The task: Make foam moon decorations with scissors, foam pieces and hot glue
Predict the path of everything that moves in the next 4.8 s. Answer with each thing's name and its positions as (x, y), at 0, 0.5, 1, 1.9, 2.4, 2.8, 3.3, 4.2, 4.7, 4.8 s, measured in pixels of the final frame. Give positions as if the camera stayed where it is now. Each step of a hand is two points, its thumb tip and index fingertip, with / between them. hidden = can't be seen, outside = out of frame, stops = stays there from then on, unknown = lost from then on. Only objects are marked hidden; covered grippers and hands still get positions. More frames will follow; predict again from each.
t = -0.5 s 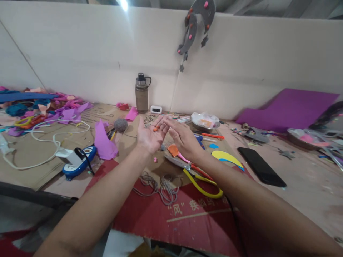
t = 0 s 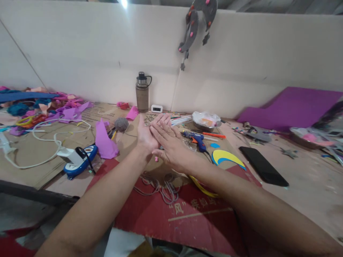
clear plastic bag of orange and pink clay: (180, 152) (180, 152) (180, 152) (180, 152) (180, 152) (180, 152) (180, 152) (189, 148) (193, 149) (192, 149)
left hand: (143, 113)/(163, 110) (146, 113)/(163, 110) (143, 112)/(156, 108) (140, 112)/(146, 114) (148, 115)/(150, 116) (149, 115)/(151, 116) (150, 117)/(152, 117) (182, 140)/(179, 140) (187, 141)/(184, 140) (188, 142)/(185, 141)
right hand: (150, 151)/(150, 127) (160, 131)/(153, 132) (153, 129)/(148, 130) (152, 156)/(148, 158) (149, 156)/(144, 154) (152, 156)/(146, 157) (154, 152)/(148, 157) (188, 138)/(187, 136) (188, 139)/(186, 139) (187, 139)/(186, 141)

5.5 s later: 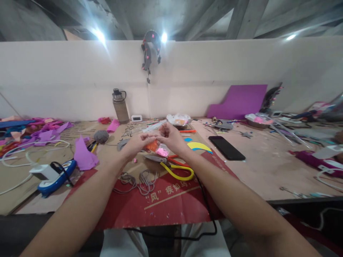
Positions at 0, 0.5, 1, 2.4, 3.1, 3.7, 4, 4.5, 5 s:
left hand: (157, 138)/(158, 141) (151, 132)/(148, 136) (155, 134)/(155, 134) (153, 132)/(150, 137) (154, 133)/(152, 138) (152, 132)/(151, 136) (150, 131)/(149, 137) (154, 134)/(152, 134) (156, 135)/(154, 137)
right hand: (155, 138)/(159, 132) (164, 139)/(164, 140) (157, 133)/(160, 139) (158, 131)/(159, 138) (166, 148)/(168, 147) (162, 129)/(159, 137) (166, 143)/(164, 143) (155, 132)/(158, 137) (156, 134)/(159, 139)

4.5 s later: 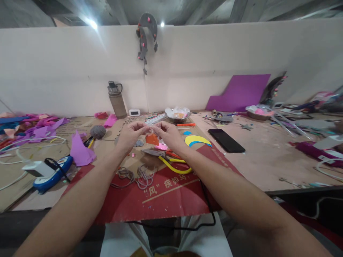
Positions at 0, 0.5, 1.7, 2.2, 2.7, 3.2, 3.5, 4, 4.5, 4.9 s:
clear plastic bag of orange and pink clay: (153, 138) (155, 142) (152, 143) (146, 140) (176, 105) (175, 110) (174, 113) (180, 112) stops
grey foam crescent moon with stars: (118, 139) (118, 139) (118, 139) (118, 139) (118, 139) (118, 139) (128, 136) (128, 131) (138, 125) (147, 131)
blue hot glue gun: (170, 130) (170, 130) (170, 130) (170, 130) (170, 130) (170, 130) (170, 130) (171, 131) (172, 126) (173, 122)
left hand: (151, 127)/(149, 128) (153, 129)/(151, 131) (153, 131)/(150, 134) (150, 128)/(147, 127) (135, 119)/(132, 116) (126, 125)/(125, 124) (127, 138)/(122, 137) (128, 133)/(124, 131) (137, 127)/(134, 127) (144, 133)/(143, 133)
right hand: (153, 126)/(155, 131) (153, 127)/(157, 133) (165, 142)/(164, 141) (151, 129)/(152, 132) (182, 104)/(184, 99) unknown

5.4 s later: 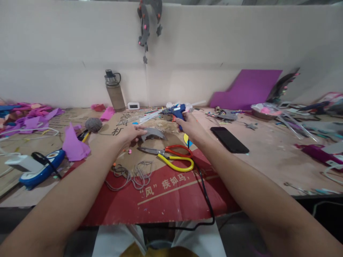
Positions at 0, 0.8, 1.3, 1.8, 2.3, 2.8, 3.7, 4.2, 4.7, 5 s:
grey foam crescent moon with stars: (153, 132) (153, 116) (128, 97) (149, 128) (152, 126) (147, 121) (148, 131) (146, 132) (147, 127) (147, 128)
blue hot glue gun: (177, 111) (184, 109) (184, 109) (181, 110) (177, 111) (177, 109) (169, 116) (167, 119) (169, 118) (171, 115)
left hand: (148, 133)/(147, 130) (145, 119)/(146, 114) (113, 104)/(119, 96) (141, 128)/(141, 123) (146, 125)/(143, 125) (141, 117)/(138, 119) (142, 128)/(141, 127) (134, 136)/(135, 134) (140, 132)/(136, 131) (139, 131)/(135, 130)
right hand: (175, 119)/(176, 116) (179, 117)/(181, 114) (178, 116)/(180, 114) (177, 120)/(179, 115) (173, 122)/(176, 115) (173, 118)/(176, 114) (167, 125)/(168, 119) (165, 128)/(166, 123) (166, 127)/(167, 122) (168, 125)/(169, 120)

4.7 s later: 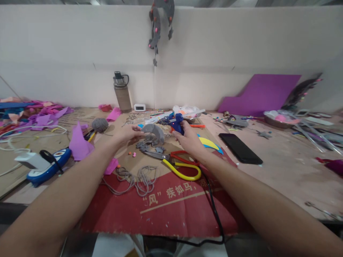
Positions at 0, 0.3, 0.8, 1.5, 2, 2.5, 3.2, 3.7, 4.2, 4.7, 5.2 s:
grey foam crescent moon with stars: (153, 130) (153, 131) (154, 133) (147, 133) (144, 134) (145, 138) stops
blue hot glue gun: (176, 121) (179, 119) (176, 122) (165, 116) (157, 127) (157, 128) (156, 130) (156, 129) (154, 130) (169, 120) (159, 124)
left hand: (146, 135)/(142, 133) (145, 133)/(141, 132) (143, 138)/(141, 135) (140, 141)/(140, 139) (139, 142)/(139, 139) unknown
right hand: (173, 131)/(174, 126) (176, 129)/(176, 123) (172, 131)/(173, 126) (163, 127)/(163, 120) (158, 135)/(158, 130) (157, 137)/(157, 132) (158, 137)/(158, 133) (158, 137)/(157, 133) (158, 137)/(156, 129) (164, 127)/(167, 125) (158, 133)/(158, 127)

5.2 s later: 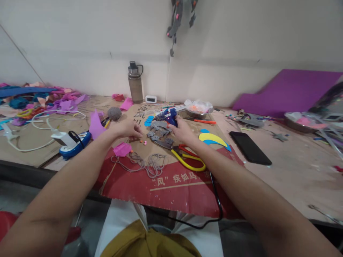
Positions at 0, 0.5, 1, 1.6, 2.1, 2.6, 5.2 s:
left hand: (143, 139)/(141, 139) (143, 142)/(140, 142) (146, 134)/(142, 136) (151, 129)/(147, 130) (151, 130)/(148, 131) stops

